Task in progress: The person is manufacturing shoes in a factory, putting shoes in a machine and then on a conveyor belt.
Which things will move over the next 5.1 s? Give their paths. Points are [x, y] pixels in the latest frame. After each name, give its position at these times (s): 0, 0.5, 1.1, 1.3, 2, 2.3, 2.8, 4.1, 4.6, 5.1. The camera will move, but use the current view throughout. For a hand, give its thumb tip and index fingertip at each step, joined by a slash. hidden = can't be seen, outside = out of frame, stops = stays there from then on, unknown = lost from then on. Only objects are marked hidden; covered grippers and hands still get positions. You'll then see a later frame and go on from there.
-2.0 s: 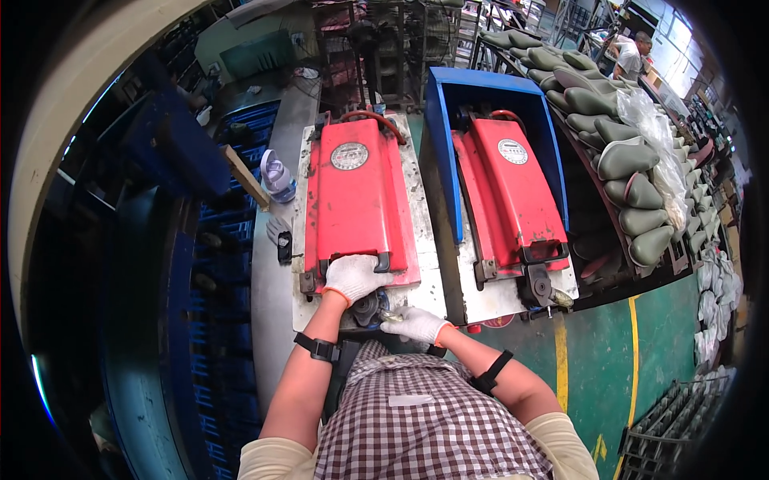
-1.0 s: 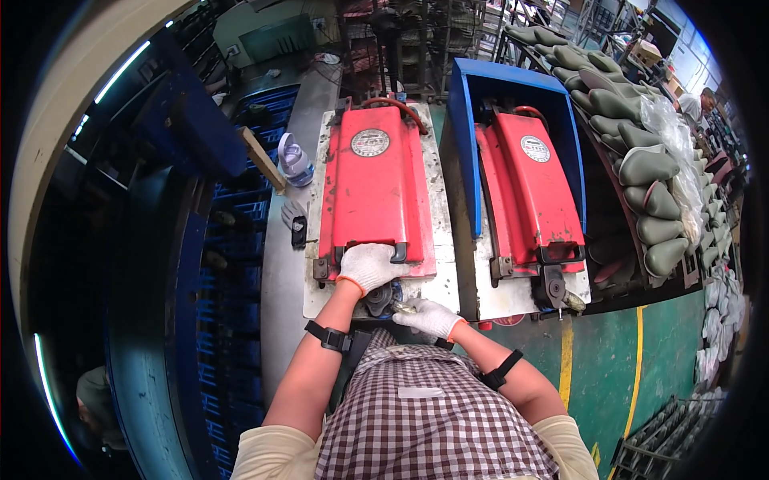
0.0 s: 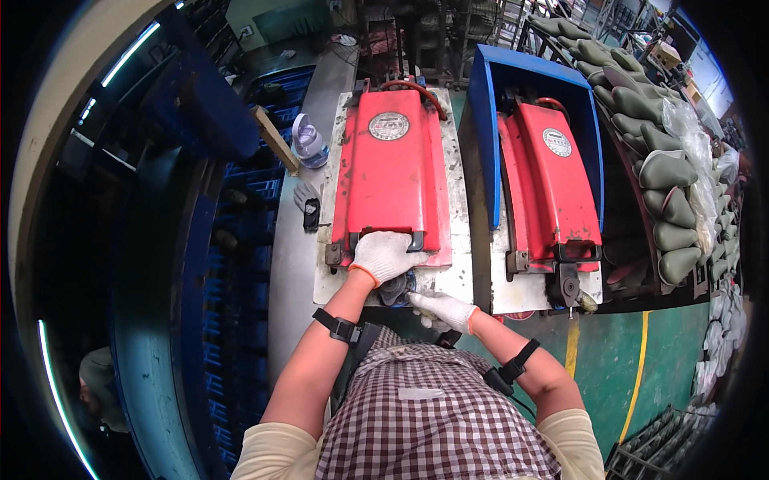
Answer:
red press lid with black handle: [388, 172] [388, 172] [391, 163] [395, 144] [380, 85] [366, 118] stops
brass-handled locking lever: [416, 300] [401, 312] [369, 312] stops
black leather shoe on green last: hidden hidden hidden hidden [390, 206] [387, 271] [373, 304] [295, 285] [249, 286] [238, 258]
left hand: [428, 259]/[399, 253] [424, 262]/[401, 253] [419, 234]/[402, 225] [406, 162]/[407, 133] [329, 163]/[320, 116] [324, 222]/[343, 211] [353, 285]/[339, 241] [298, 304]/[311, 277] [258, 293]/[260, 289] [232, 270]/[225, 281]
right hand: [412, 295]/[413, 309] [392, 307]/[398, 314] [370, 320]/[382, 333] [390, 255]/[395, 255] [415, 215]/[423, 192] [443, 311]/[422, 276] [427, 321]/[407, 319] [343, 278]/[323, 291] [380, 268]/[385, 248] [395, 276]/[396, 263]

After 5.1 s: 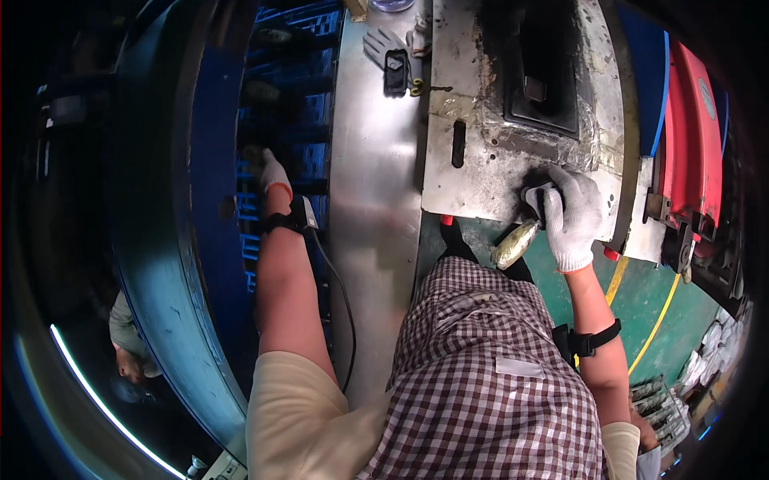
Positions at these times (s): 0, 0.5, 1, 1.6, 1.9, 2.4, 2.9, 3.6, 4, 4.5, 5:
black leather shoe on green last: [267, 150] [259, 174] [259, 174] [259, 174] [259, 174] [259, 174] hidden hidden hidden hidden hidden
black leather shoe on green last: hidden [274, 307] [302, 300] [503, 180] [527, 181] [526, 150] [556, 164] [579, 209] [592, 204] [547, 69] [531, 30]
left hand: [253, 163]/[245, 177] [256, 313]/[265, 309] [302, 306]/[302, 297] [475, 185]/[480, 181] [513, 183]/[509, 176] [526, 226]/[509, 170] [557, 262]/[529, 186] [524, 116]/[549, 116] [543, 113]/[556, 102] unknown
right hand: [547, 189]/[549, 169] [549, 185]/[552, 168] [548, 186]/[549, 169] [558, 195]/[515, 191] [576, 195]/[535, 195] [578, 189]/[538, 157] [591, 206]/[555, 182] [598, 227]/[556, 230] [613, 227]/[585, 222] [582, 65]/[571, 48] [503, 52]/[531, 32]

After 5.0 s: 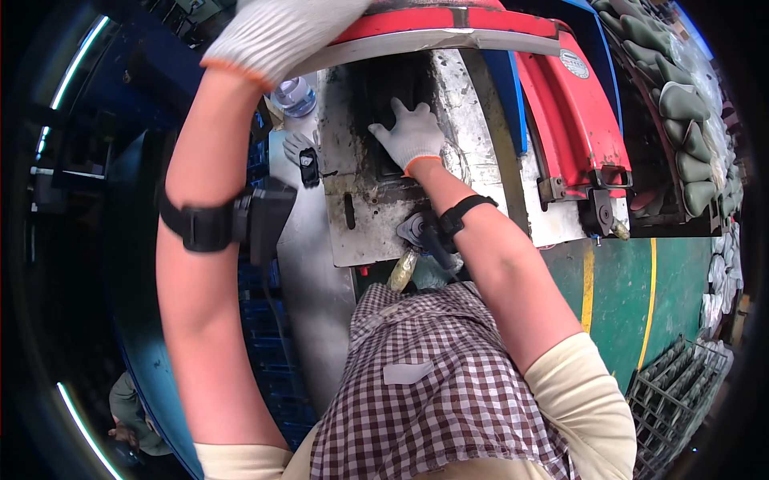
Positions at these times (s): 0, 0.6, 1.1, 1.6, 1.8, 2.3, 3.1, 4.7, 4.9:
red press lid with black handle: [408, 22] [413, 88] [412, 109] [401, 99] stops
red press lid with black handle: [577, 114] [577, 114] [577, 114] [577, 114] [577, 114] [577, 114] [649, 46] [615, 26] [615, 26]
brass-handled locking lever: [402, 270] [402, 270] [407, 271] [475, 249] [475, 247] [475, 247] [475, 247] hidden hidden
brass-handled locking lever: [620, 227] [620, 227] [620, 227] [620, 227] [620, 227] [588, 246] hidden [594, 250] [594, 250]
black leather shoe on green last: hidden hidden hidden hidden hidden hidden [568, 105] [458, 202] [452, 205]
left hand: outside [454, 111]/[432, 118] [446, 196]/[428, 187] [443, 192]/[418, 186] [425, 164]/[424, 159] [561, 216]/[579, 194] [656, 52]/[656, 36] [333, 173]/[361, 141] [331, 182]/[351, 149]
right hand: [374, 129]/[397, 102] [470, 199]/[470, 193] [414, 267]/[400, 274] [481, 243]/[472, 250] [579, 214]/[578, 210] [579, 251]/[586, 245] [567, 126]/[576, 107] [505, 192]/[458, 208] [495, 197]/[451, 211]

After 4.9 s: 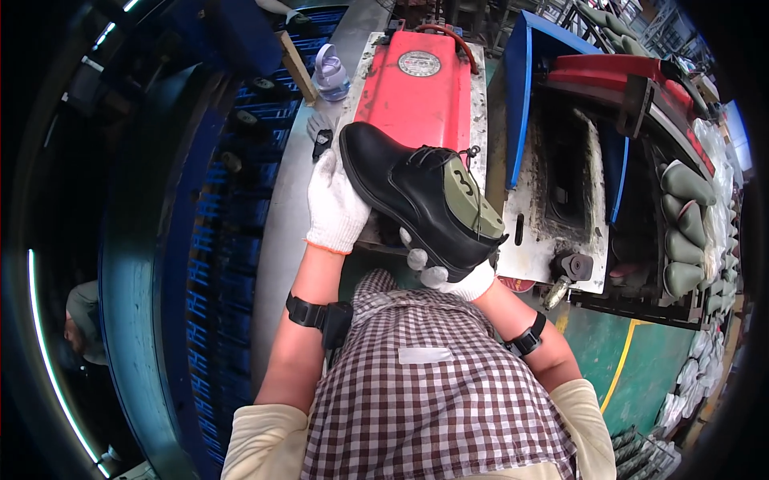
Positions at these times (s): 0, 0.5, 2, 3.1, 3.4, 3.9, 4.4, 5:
black leather shoe on green last: [421, 198] [401, 207] [407, 205] [369, 191] [331, 184] [284, 231] [273, 237] [256, 232]
left hand: [327, 149]/[351, 128] [366, 214]/[335, 141] [344, 176]/[347, 162] [311, 180]/[338, 159] [308, 223]/[341, 196] [276, 228]/[298, 218] [263, 229]/[295, 226] [250, 223]/[252, 224]
right hand: [463, 205]/[417, 202] [458, 202]/[400, 213] [448, 208]/[397, 211] [431, 201]/[397, 201] [395, 174]/[367, 186] [339, 198]/[323, 216] [311, 206]/[305, 226] [431, 240]/[431, 225]

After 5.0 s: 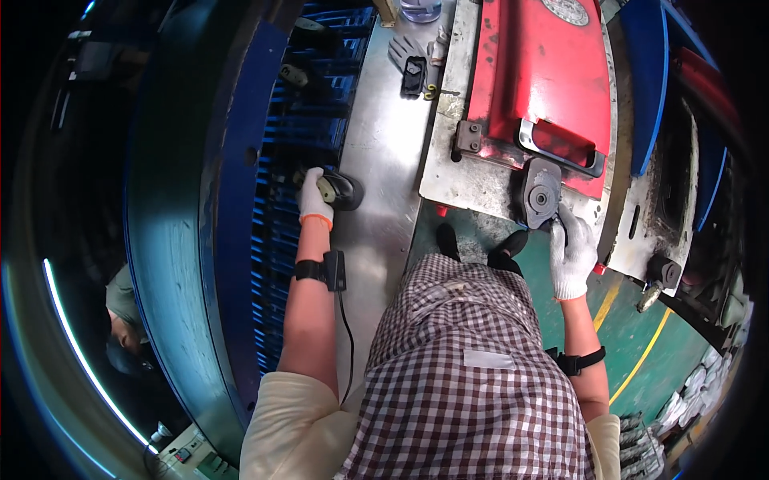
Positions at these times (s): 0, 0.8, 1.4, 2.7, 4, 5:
black leather shoe on green last: [333, 188] [285, 138] [285, 138] [285, 138] hidden hidden
black leather shoe on green last: hidden hidden [266, 310] [282, 297] [718, 325] hidden
left hand: [317, 169]/[317, 169] [295, 153]/[267, 156] [347, 216]/[327, 211] [289, 305]/[279, 301] [556, 239]/[553, 185] [651, 225]/[621, 154]
right hand: [559, 224]/[563, 207] [566, 234]/[567, 220] [562, 225]/[566, 214] [575, 221]/[573, 210] [630, 232]/[604, 179] [686, 236]/[677, 197]

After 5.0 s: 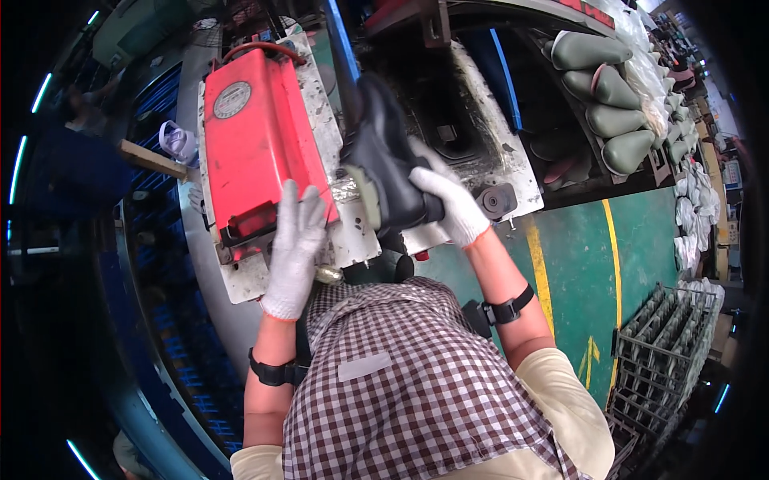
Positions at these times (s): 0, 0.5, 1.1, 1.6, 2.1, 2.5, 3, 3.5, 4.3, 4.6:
red press lid with black handle: [481, 10] [481, 10] [505, 2] [534, 39] [448, 87] [440, 88] stops
brass-handled locking lever: [481, 239] [481, 239] [481, 239] [481, 239] [480, 241] [514, 230] [522, 201] hidden hidden hidden
black leather shoe on green last: [387, 158] [459, 82] [466, 80] [465, 110] hidden hidden hidden hidden hidden hidden
left hand: [315, 221]/[294, 183] [343, 144]/[303, 106] outside [512, 7]/outside [477, 176]/[486, 161] [470, 186]/[484, 173] [376, 193]/[386, 168] [300, 216]/[288, 216] stops
right hand: [417, 172]/[405, 144] [440, 124]/[444, 97] [437, 124]/[444, 98] [534, 189]/[536, 183] [496, 236]/[474, 238] [535, 227]/[522, 241] [530, 186]/[533, 180] [512, 172]/[516, 169] stops

